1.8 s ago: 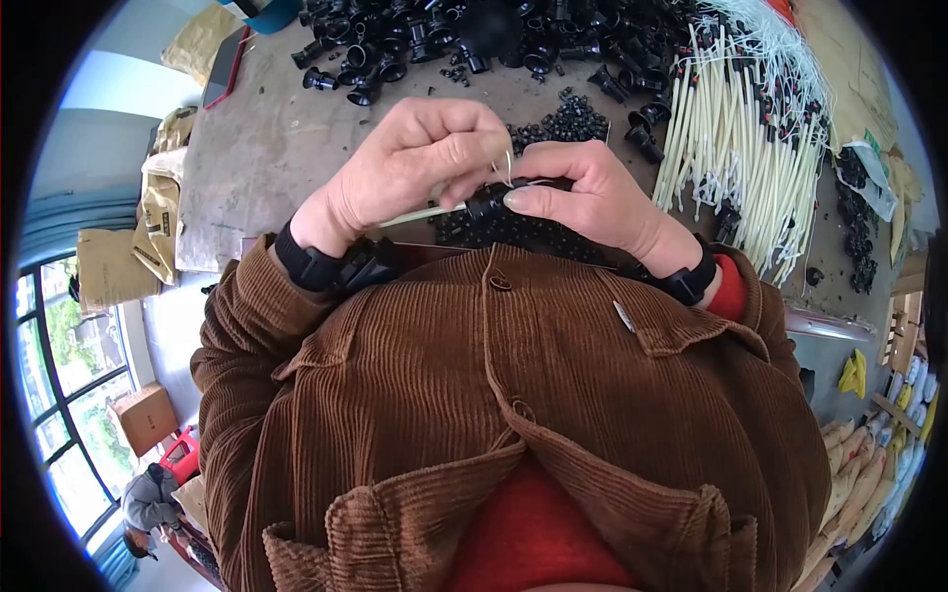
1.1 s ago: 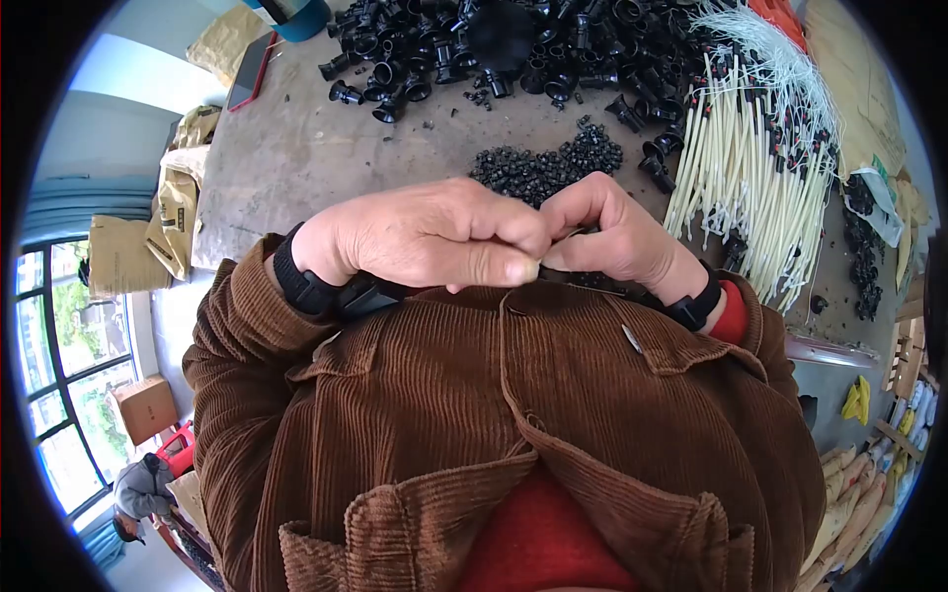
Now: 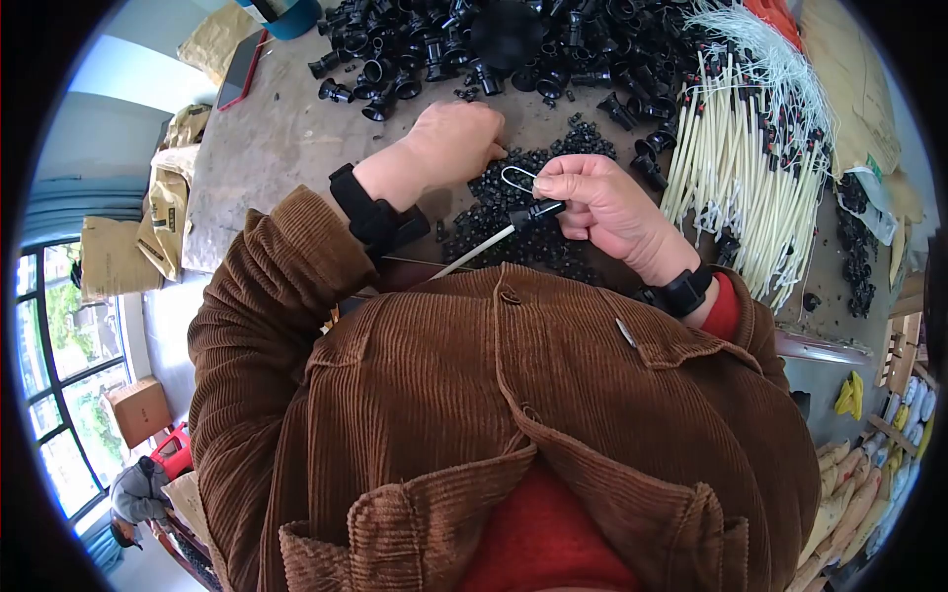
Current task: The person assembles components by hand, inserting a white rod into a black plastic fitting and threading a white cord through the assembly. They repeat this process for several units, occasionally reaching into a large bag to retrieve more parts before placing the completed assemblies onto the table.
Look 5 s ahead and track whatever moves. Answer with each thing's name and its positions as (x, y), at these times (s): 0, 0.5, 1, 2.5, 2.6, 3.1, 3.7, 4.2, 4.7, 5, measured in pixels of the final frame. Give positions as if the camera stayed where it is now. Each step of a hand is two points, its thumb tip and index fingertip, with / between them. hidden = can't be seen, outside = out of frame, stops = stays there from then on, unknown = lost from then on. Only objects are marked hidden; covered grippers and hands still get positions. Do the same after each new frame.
white rod with black fitting and cord: (520, 223) (528, 217) (529, 217) (520, 216) (523, 208) (514, 232) (500, 188) (504, 237) (393, 258) (317, 258)
small black bead: hidden hidden (482, 146) hidden (551, 154) hidden hidden hidden hidden hidden
left hand: (488, 153)/(485, 139) (493, 126)/(498, 125) (484, 126)/(495, 144) (533, 155)/(538, 128) (531, 156)/(531, 138) (535, 169)/(506, 184) (496, 186)/(460, 196) (502, 224)/(473, 248) (385, 264)/(371, 259) (307, 267)/(306, 251)
right hand: (542, 181)/(541, 191) (551, 175)/(548, 182) (549, 174)/(549, 181) (536, 179)/(533, 173) (548, 167)/(544, 161) (538, 195)/(534, 189) (592, 159)/(589, 158) (635, 187)/(607, 189) (408, 268)/(388, 248) (335, 269)/(308, 256)

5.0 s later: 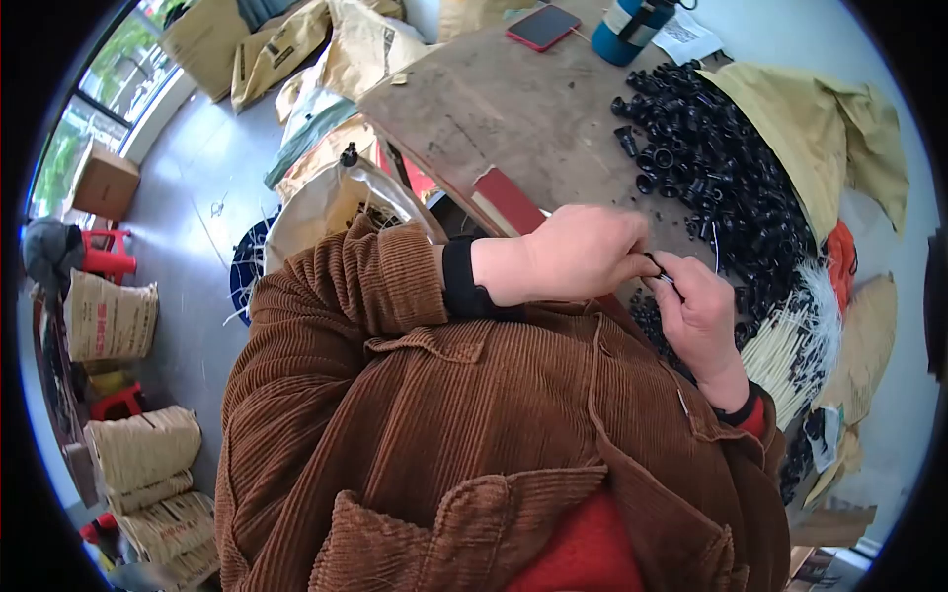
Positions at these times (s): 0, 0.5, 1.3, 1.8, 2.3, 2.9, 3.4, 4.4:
white rod with black fitting and cord: (653, 266) (727, 320) hidden hidden hidden hidden hidden hidden
black fitting with white rod: (350, 155) (350, 155) (350, 155) (313, 151) hidden hidden hidden hidden
large paper sack: (348, 210) (348, 210) (348, 210) (348, 210) (348, 210) (382, 251) (391, 251) (351, 262)
left hand: (643, 265)/(627, 247) (723, 314)/(714, 299) (356, 189)/(339, 169) (308, 142)/(304, 137) (341, 210)/(335, 240) (361, 162)/(365, 181) (386, 156)/(383, 170) (424, 309)/(412, 299)
right hand: (656, 284)/(658, 262) (711, 324)/(723, 298) (685, 349)/(684, 339) (663, 322)/(662, 319) (662, 313)/(662, 313) (664, 314)/(663, 313) (665, 313)/(664, 311) (684, 323)/(682, 319)

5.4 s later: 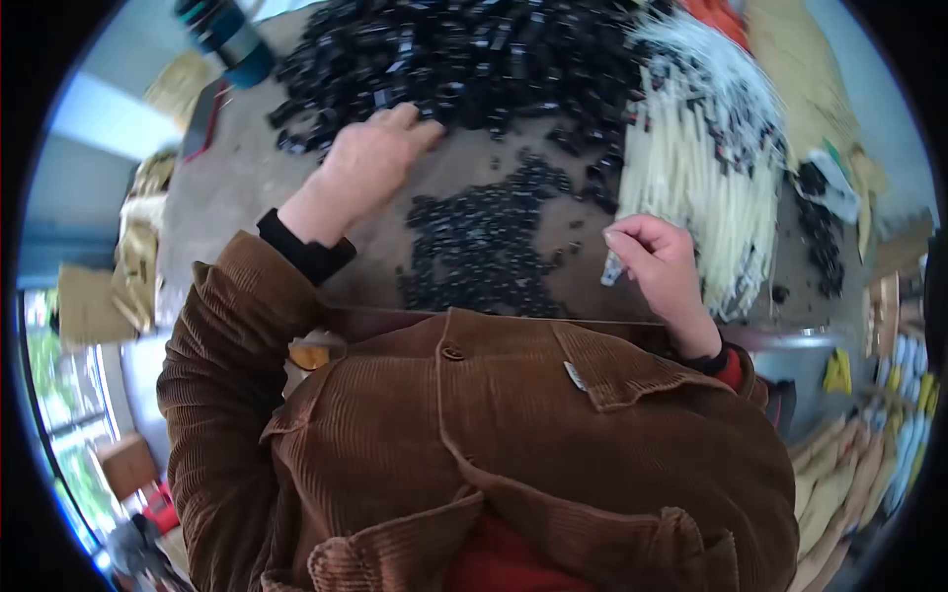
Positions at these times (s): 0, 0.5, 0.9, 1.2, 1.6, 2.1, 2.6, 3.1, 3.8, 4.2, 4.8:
black plastic fitting: hidden (425, 133) (414, 201) (424, 182) (436, 220) (439, 199) (424, 207) (408, 163) (452, 237) (436, 249) (435, 250)
white rod with cord: hidden hidden hidden (703, 177) (562, 162) (586, 155) (489, 187) (437, 141) (473, 229) (491, 241) (478, 246)
left hand: (407, 147)/(431, 128) (426, 118)/(423, 107) (408, 168)/(420, 185) (424, 192)/(438, 181) (444, 239)/(451, 207) (446, 220)/(447, 186) (423, 226)/(436, 191) (419, 178)/(426, 151) (460, 222)/(467, 233) (448, 271)/(456, 248) (441, 275)/(445, 246)
right hand: (617, 234)/(614, 234) (729, 217)/(728, 223) (731, 156)/(736, 165) (714, 144)/(704, 145) (590, 138)/(579, 134) (585, 145)/(581, 142) (587, 190)/(590, 192) (541, 173)/(513, 201) (486, 232)/(480, 221) (505, 227)/(504, 219) (495, 246)/(491, 242)

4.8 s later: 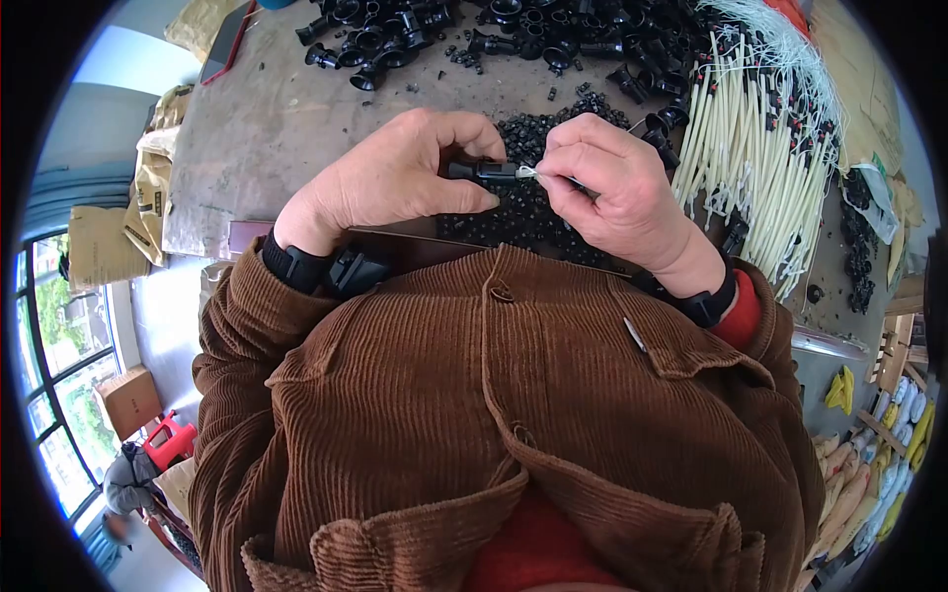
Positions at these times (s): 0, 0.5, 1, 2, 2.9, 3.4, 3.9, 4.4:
black plastic fitting: (481, 172) (484, 168) (485, 152) (495, 157) (498, 151) (529, 173) (523, 183) (540, 176)
white rod with cord: (533, 173) (530, 167) (524, 153) (519, 159) (495, 154) (514, 177) (483, 186) (536, 174)
left hand: (487, 200)/(494, 169) (491, 194)/(494, 158) (494, 178)/(495, 138) (500, 176)/(505, 140) (507, 169)/(510, 129) (515, 177)/(516, 164) (512, 145)/(510, 132) (519, 178)/(512, 171)
right hand: (551, 176)/(550, 169) (541, 167)/(541, 159) (553, 147)/(553, 139) (551, 147)/(547, 144) (562, 146)/(546, 103) (540, 179)/(524, 117) (549, 178)/(544, 102) (546, 188)/(538, 108)

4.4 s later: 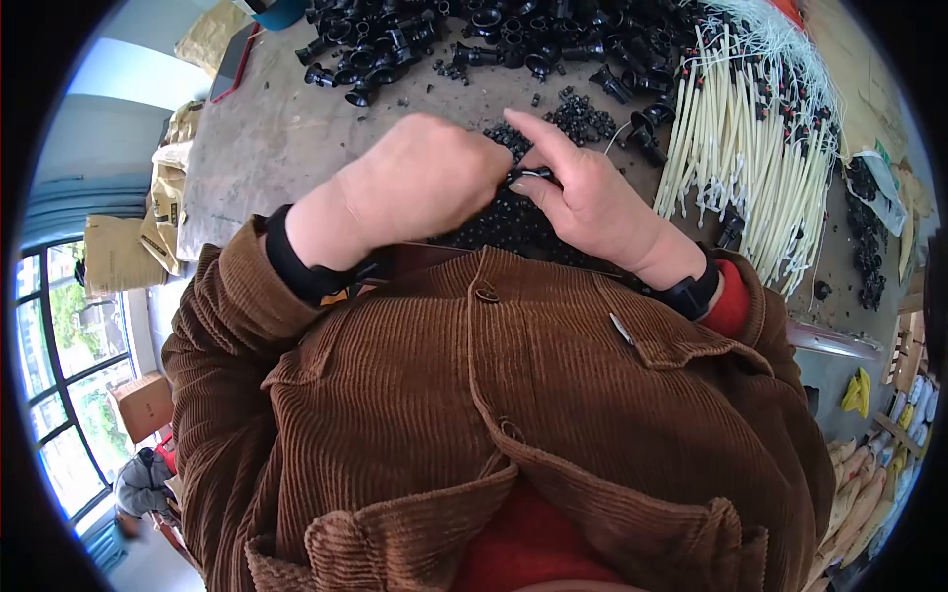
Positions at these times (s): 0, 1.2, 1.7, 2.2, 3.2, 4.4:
black plastic fitting: (515, 178) (562, 164) (551, 175) (556, 207) (547, 191) (565, 221)
white rod with cord: (511, 176) (495, 178) (500, 196) (503, 232) (492, 221) (517, 237)
small black bead: hidden hidden (564, 145) (566, 173) hidden hidden
left hand: (494, 181)/(488, 175) (539, 102)/(533, 90) (551, 146)/(544, 137) (564, 178)/(572, 162) (576, 137)/(546, 153) (602, 216)/(595, 230)
right hand: (523, 189)/(508, 113) (578, 132)/(576, 136) (572, 140)/(565, 141) (574, 168)/(562, 166) (565, 156)/(566, 151) (657, 101)/(642, 122)

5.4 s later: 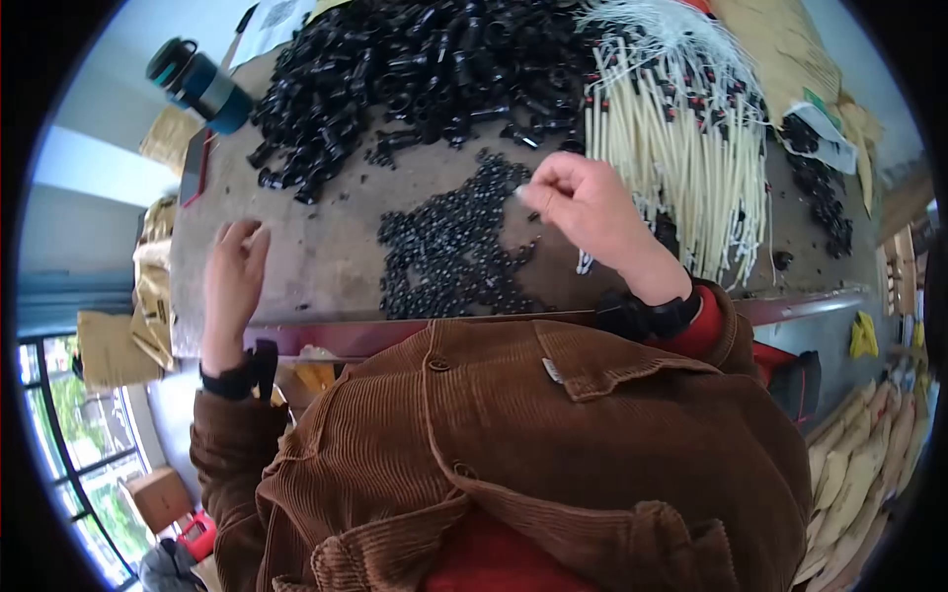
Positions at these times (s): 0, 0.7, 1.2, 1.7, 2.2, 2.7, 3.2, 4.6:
black plastic fitting: hidden (287, 188) (356, 244) (371, 237) (398, 241) (331, 188) (389, 247) (420, 281)
white rod with cord: hidden (669, 179) (471, 172) (475, 172) (441, 236) (351, 163) (425, 232) (391, 292)
left hand: (265, 236)/(258, 225) (301, 190)/(300, 179) (349, 251)/(366, 227) (374, 238)/(388, 220) (403, 247)/(417, 222) (347, 202)/(342, 175) (409, 260)/(417, 263) (421, 261)/(422, 280)
right hand: (525, 193)/(535, 200) (675, 111)/(677, 121) (526, 127)/(510, 126) (515, 143)/(499, 143) (479, 186)/(483, 162) (458, 199)/(454, 225) (447, 241)/(447, 238) (454, 263)/(452, 258)

